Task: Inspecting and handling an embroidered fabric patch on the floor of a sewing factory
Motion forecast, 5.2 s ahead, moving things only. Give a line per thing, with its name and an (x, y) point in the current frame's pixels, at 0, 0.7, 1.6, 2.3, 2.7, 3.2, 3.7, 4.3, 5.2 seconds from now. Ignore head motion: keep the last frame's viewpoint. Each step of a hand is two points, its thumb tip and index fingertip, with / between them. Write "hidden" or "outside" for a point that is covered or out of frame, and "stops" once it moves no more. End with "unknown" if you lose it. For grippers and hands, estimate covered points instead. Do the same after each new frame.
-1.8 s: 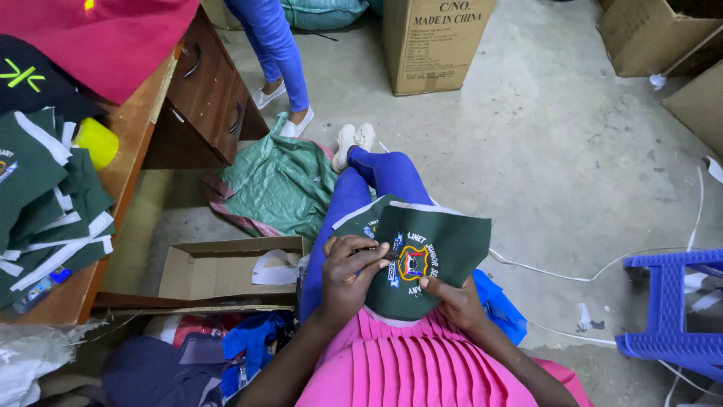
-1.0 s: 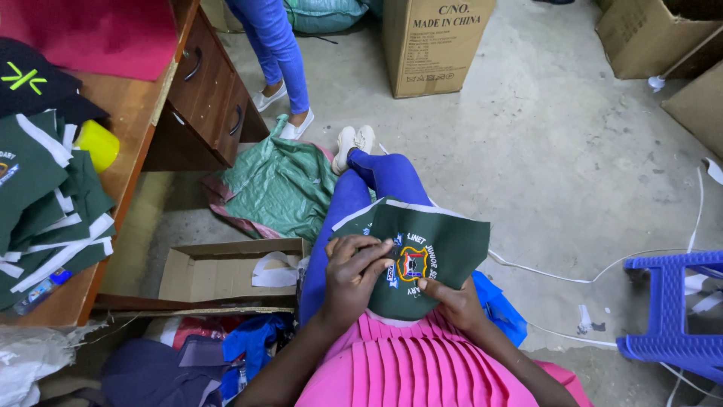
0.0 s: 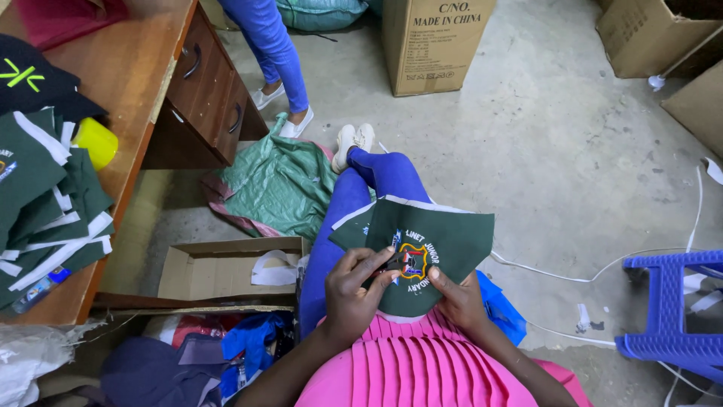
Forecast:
left hand: (395, 276)/(390, 249) (398, 275)/(392, 251) (399, 276)/(400, 255) (398, 274)/(401, 262) (404, 273)/(407, 254) (403, 273)/(405, 256) (401, 273)/(404, 250) (403, 267)/(404, 255) (405, 267)/(407, 255)

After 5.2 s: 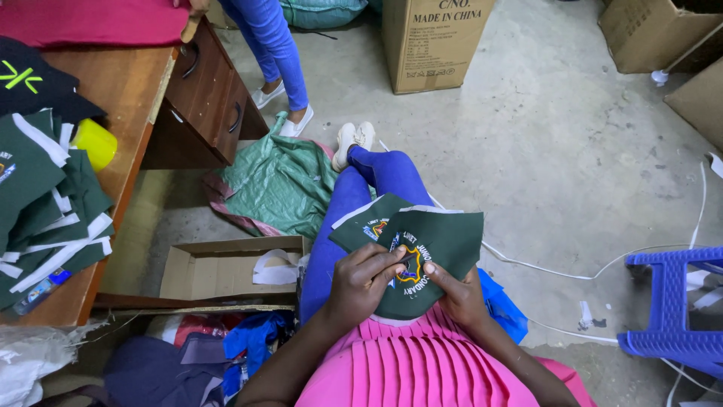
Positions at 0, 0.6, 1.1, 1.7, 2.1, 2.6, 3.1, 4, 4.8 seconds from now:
left hand: (403, 264)/(405, 252) (391, 278)/(404, 258) (393, 281)/(402, 244) (395, 279)/(400, 263) (388, 277)/(375, 283) (373, 290)/(394, 290) (381, 279)/(386, 251) (394, 293)/(399, 266) (402, 298)/(406, 273)
right hand: (427, 263)/(423, 251) (430, 263)/(423, 242) (436, 261)/(427, 240) (429, 265)/(422, 247) (418, 269)/(421, 249) (435, 258)/(426, 243) (431, 260)/(424, 242) (438, 258)/(420, 246) (429, 265)/(418, 265)

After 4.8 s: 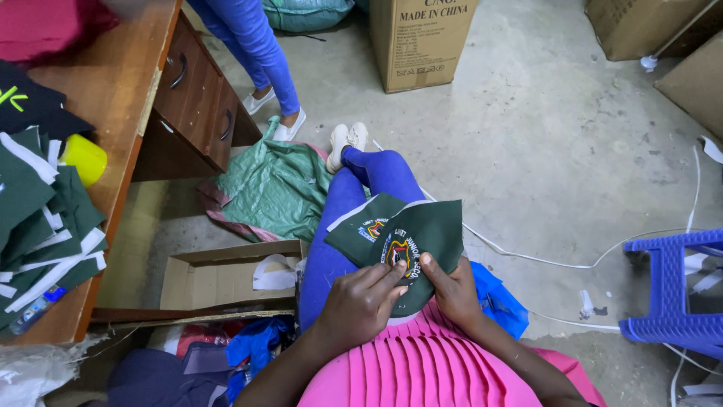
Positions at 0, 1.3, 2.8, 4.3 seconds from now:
left hand: (399, 291)/(403, 265) (399, 282)/(406, 263) (393, 276)/(391, 252) (399, 271)/(397, 243)
right hand: (425, 257)/(415, 258) (428, 255)/(415, 256) (430, 260)/(424, 239) (422, 275)/(417, 259)

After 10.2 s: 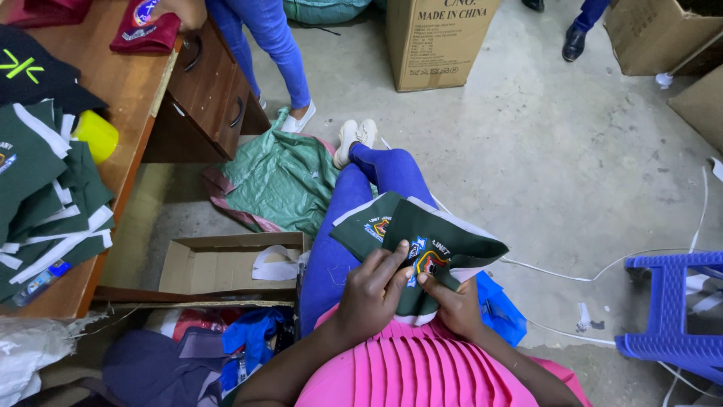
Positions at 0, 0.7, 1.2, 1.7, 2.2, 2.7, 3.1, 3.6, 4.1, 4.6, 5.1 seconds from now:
green embroidered fabric patch: (432, 256) (430, 255) (431, 254) (428, 253) (429, 253) (416, 254) (410, 257) (416, 254) (398, 265) (404, 268) (406, 246)
left hand: (405, 273)/(406, 244) (403, 269)/(405, 243) (402, 267)/(402, 244) (403, 268)/(402, 242) (400, 261)/(399, 245) (397, 339)/(429, 350) (412, 291)/(440, 260) (395, 266)/(420, 231) (420, 277)/(445, 260) (374, 225)/(375, 190) (350, 234)/(362, 206)
right hand: (421, 279)/(425, 251) (420, 279)/(421, 254) (421, 277)/(417, 265) (419, 279)/(419, 254) (421, 275)/(414, 264) (444, 262)/(420, 249) (454, 257)/(421, 244) (451, 266)/(447, 244) (447, 251)/(429, 239) (433, 259)/(425, 251) (448, 227)/(431, 231)

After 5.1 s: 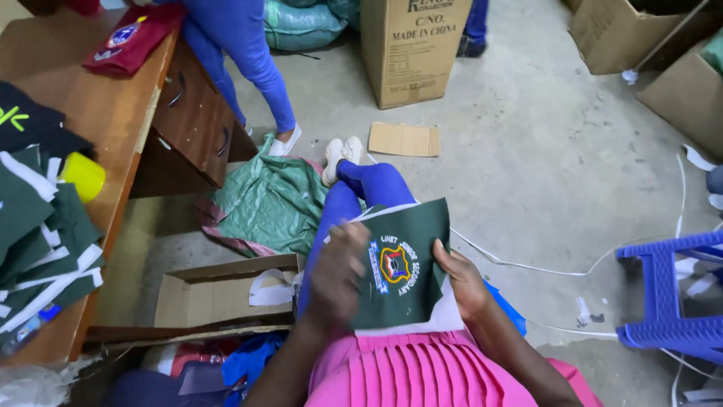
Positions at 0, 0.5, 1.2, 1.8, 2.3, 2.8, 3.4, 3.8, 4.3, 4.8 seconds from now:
left hand: (340, 261)/(350, 232) (360, 261)/(336, 232) (337, 263)/(331, 241) (380, 286)/(386, 273) (377, 282)/(379, 286) (372, 287)/(363, 247) (377, 293)/(376, 273) (380, 297)/(380, 277) stops
right hand: (436, 246)/(420, 251) (443, 252)/(426, 249) (399, 283)/(402, 273) (407, 291)/(401, 268) (402, 283)/(403, 263) (404, 286)/(398, 265) (407, 279)/(404, 262) (407, 279)/(403, 263) (406, 281)/(401, 259) (407, 282)/(403, 267)

